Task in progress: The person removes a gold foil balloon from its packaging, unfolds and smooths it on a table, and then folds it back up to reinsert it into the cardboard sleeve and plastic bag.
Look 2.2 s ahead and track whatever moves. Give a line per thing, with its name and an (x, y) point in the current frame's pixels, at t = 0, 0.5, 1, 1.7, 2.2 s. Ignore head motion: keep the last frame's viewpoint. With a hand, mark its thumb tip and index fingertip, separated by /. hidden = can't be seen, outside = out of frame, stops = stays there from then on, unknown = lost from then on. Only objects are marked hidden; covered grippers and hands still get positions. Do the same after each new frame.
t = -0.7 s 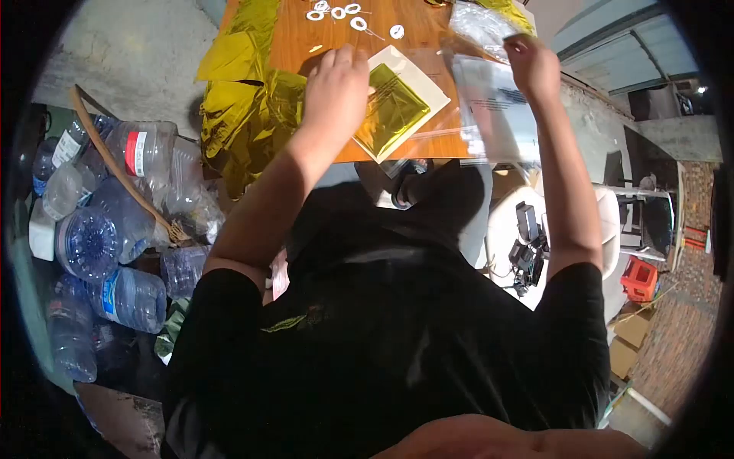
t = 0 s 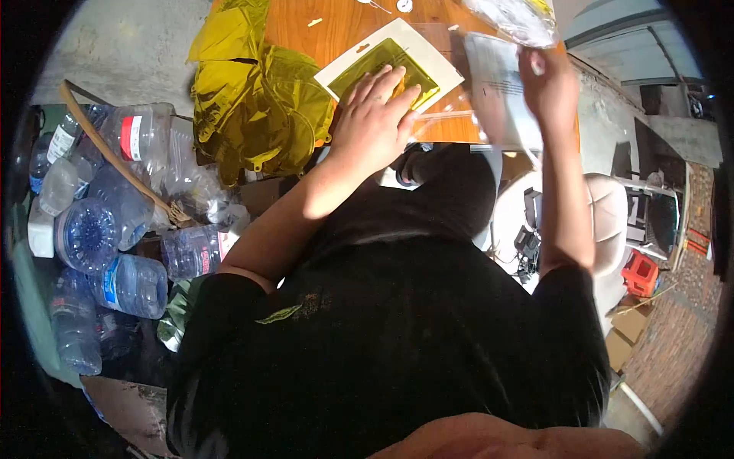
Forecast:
cardboard sleeve with folded gold foil balloon: (388, 76) (387, 75) (390, 76) (425, 109) (460, 133)
clear plastic bag: (447, 78) (441, 75) (453, 83) (479, 127) hidden
left hand: (413, 112)/(415, 89) (414, 115)/(416, 95) (411, 108)/(417, 88) (425, 55)/(431, 27) (440, 65)/(442, 55)
right hand: (521, 57)/(524, 47) (460, 94)/(464, 85) (436, 135)/(447, 131) (466, 157)/(492, 138) (551, 158)/(538, 129)

